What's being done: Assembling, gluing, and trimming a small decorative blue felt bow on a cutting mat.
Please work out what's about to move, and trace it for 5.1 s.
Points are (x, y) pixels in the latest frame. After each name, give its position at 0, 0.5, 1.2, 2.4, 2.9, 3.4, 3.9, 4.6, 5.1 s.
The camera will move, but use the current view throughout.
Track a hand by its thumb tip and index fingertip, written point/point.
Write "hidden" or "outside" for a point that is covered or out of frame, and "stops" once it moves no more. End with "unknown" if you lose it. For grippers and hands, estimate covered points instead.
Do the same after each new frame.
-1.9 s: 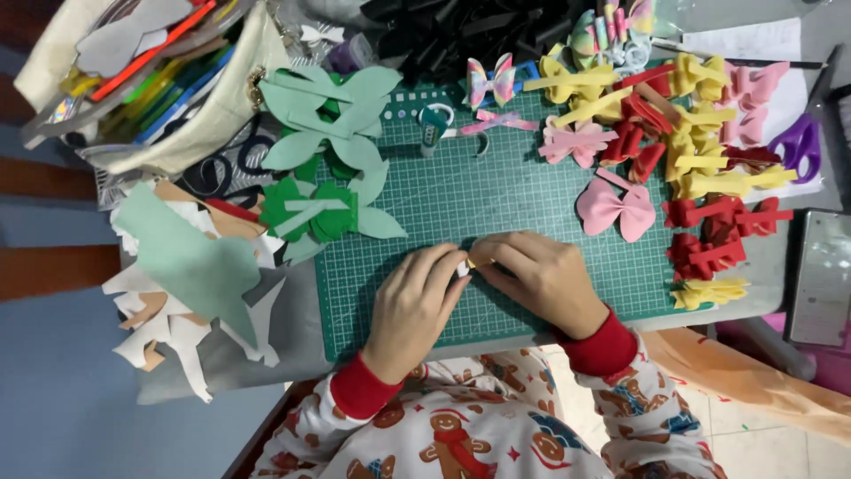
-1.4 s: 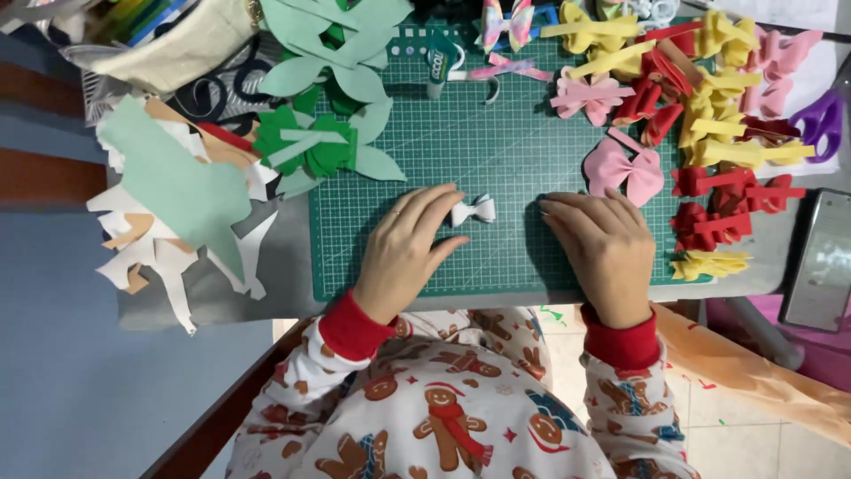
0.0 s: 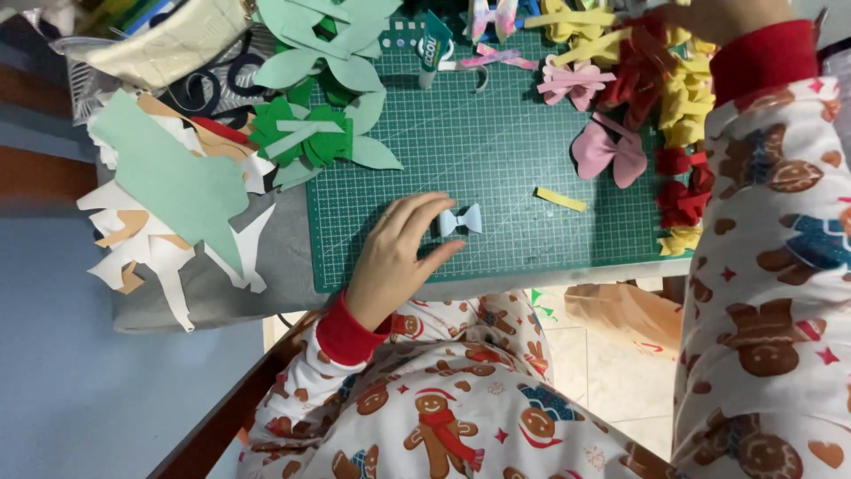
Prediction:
teal glue tube: (432, 44) (432, 44) (446, 45) (545, 79) (546, 91) (560, 167) (612, 187) (586, 187) (590, 187)
left hand: (461, 244)/(451, 200) (460, 240)/(451, 201) (457, 79)/(439, 78) (485, 154)/(486, 137) (484, 169)/(478, 120) (479, 187)/(495, 170) (478, 206)/(489, 196) (497, 215)/(500, 197) (501, 218)/(501, 200)

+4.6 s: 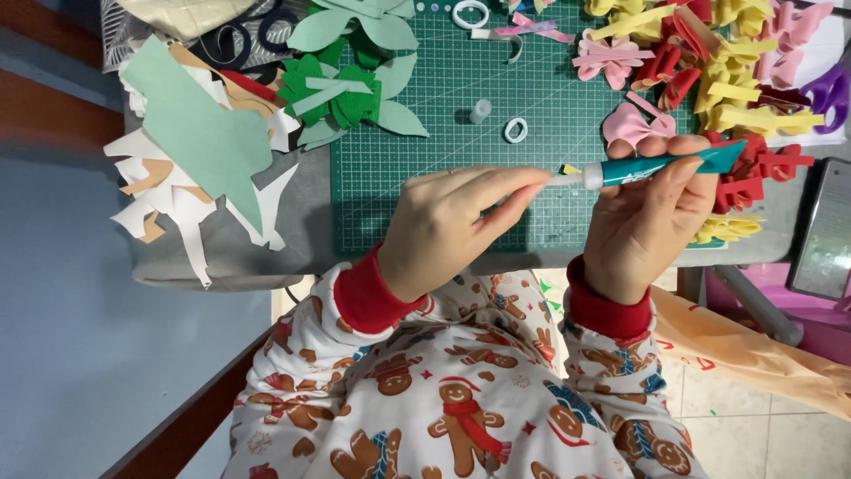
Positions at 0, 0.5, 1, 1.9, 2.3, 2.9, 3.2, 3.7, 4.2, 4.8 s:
teal glue tube: (648, 168) (650, 167) (646, 165) (632, 157) (645, 180) (619, 184) (594, 183) (545, 188) (537, 183) (534, 181)
left hand: (534, 192)/(541, 173) (539, 195)/(543, 176) (534, 197)/(542, 182) (498, 229)/(486, 242) (470, 295)/(480, 287) (496, 257)/(491, 219) (518, 269)/(488, 202) (516, 268)/(496, 207) stops
right hand: (696, 169)/(669, 155) (700, 171)/(676, 151) (694, 168)/(673, 147) (678, 150)/(660, 130) (682, 177)/(663, 162) (650, 184)/(629, 170) (630, 182)/(615, 164) (567, 180)/(564, 177) (551, 173)/(548, 174) (548, 170)/(545, 170)

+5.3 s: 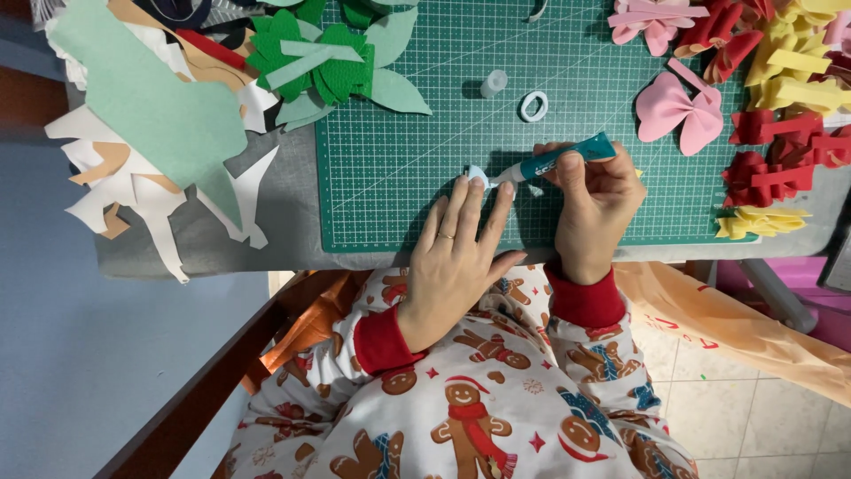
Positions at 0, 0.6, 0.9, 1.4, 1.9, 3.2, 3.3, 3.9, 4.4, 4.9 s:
small light blue felt bow: (488, 181) (487, 181) (487, 182) (488, 182) (489, 182) (497, 184) (498, 184) (506, 200) stops
teal glue tube: (552, 161) (552, 161) (552, 162) (553, 162) (555, 164) (536, 59) (528, 58) (524, 64) stops
small white hair tie: (533, 106) (533, 106) (533, 106) (533, 106) (533, 106) hidden hidden (539, 110) (521, 157) (528, 178)
left hand: (524, 252)/(507, 187) (524, 253)/(506, 185) (523, 252)/(507, 186) (523, 252)/(507, 186) (524, 252)/(511, 188) (527, 251)/(516, 199) (526, 252)/(515, 200) (488, 215)/(474, 214) (522, 169)/(513, 147) (515, 177)/(514, 163)
right hand: (569, 151)/(568, 150) (569, 152)/(567, 151) (570, 152)/(569, 149) (571, 153)/(570, 150) (573, 155)/(576, 154) (546, 60)/(555, 44) (531, 63)/(537, 48) (549, 99)/(563, 83) (535, 158)/(557, 152) (529, 195)/(560, 167)

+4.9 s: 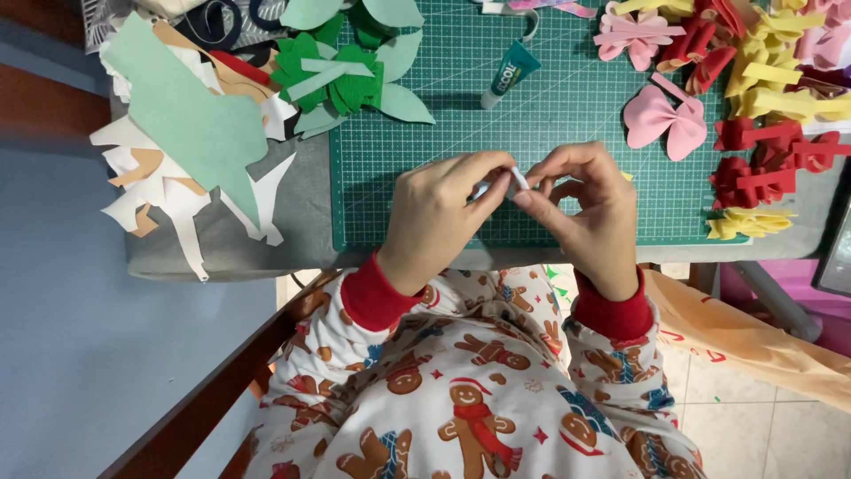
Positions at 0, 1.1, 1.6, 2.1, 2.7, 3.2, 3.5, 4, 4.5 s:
small white hair tie: (519, 178) (530, 190) (521, 198) (508, 182) (499, 186) stops
left hand: (506, 176)/(504, 164) (514, 197)/(513, 180) (514, 197)/(506, 178) (498, 183)/(492, 172) (487, 189)/(477, 180) (481, 189)/(473, 184) (483, 184)/(475, 179) (486, 202)/(495, 187) (472, 218)/(482, 182)
right hand: (520, 194)/(547, 168) (529, 190)/(559, 175) (527, 200)/(564, 179) (513, 184)/(546, 162) (507, 185)/(521, 182) (505, 189)/(517, 183) (504, 191)/(517, 186) (503, 192)/(514, 183) (501, 189)/(513, 180)

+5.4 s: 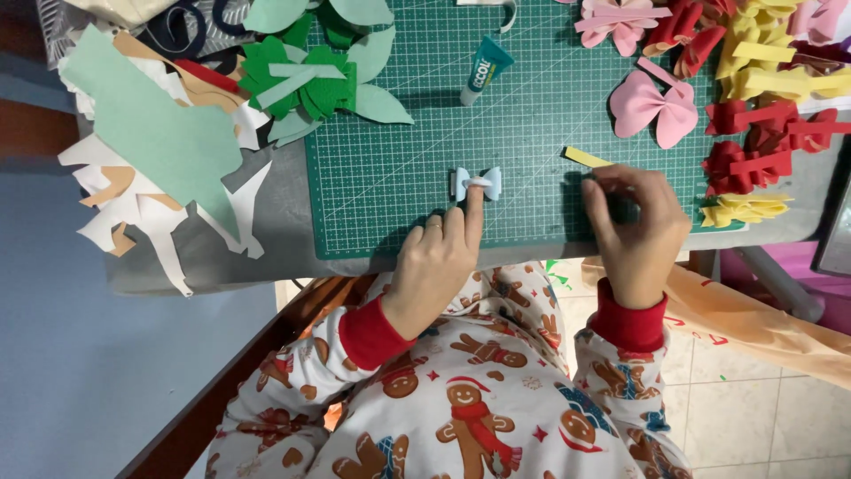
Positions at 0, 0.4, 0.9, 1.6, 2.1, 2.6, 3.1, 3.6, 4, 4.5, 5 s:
yellow felt strip: (586, 158) (579, 169) (575, 159) (535, 139) (536, 148) (547, 150) (532, 159) (519, 149) (521, 145) (517, 148) (519, 154)
right hand: (587, 187)/(603, 181) (592, 177)/(610, 169) (585, 177)/(599, 147) (555, 160)/(563, 153) (556, 168)/(552, 158) (555, 169)/(560, 156) (546, 173)/(550, 165) (537, 168)/(545, 157) (539, 167)/(545, 154) (536, 166)/(540, 153) (584, 183)/(591, 173)

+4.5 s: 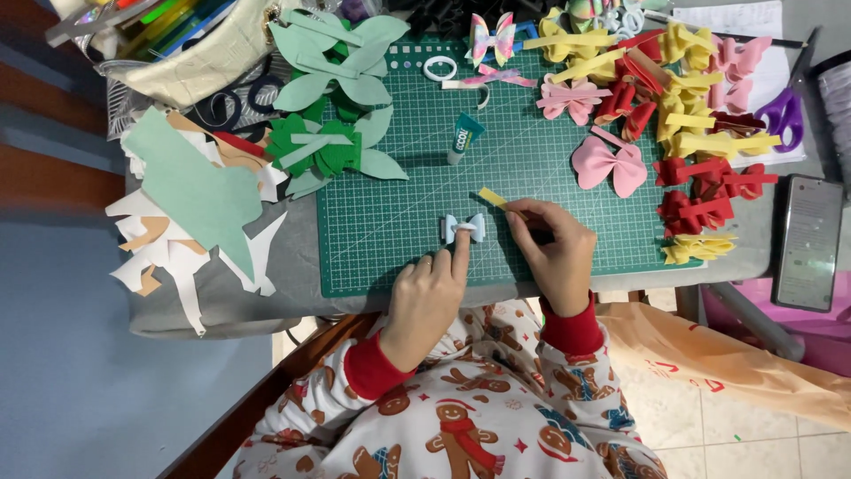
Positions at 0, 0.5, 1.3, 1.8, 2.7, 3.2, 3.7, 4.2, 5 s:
yellow felt strip: (496, 201) (499, 206) (499, 206) (499, 206) (499, 206) (499, 206) (490, 207) (522, 210) (518, 211)
right hand: (513, 215)/(515, 205) (553, 228)/(557, 219) (756, 292)/(812, 298) (773, 290)/(810, 297) (762, 269)/(800, 283) (538, 224)/(559, 206) (500, 214)/(508, 197) (521, 210)/(539, 197) (518, 213)/(535, 201)

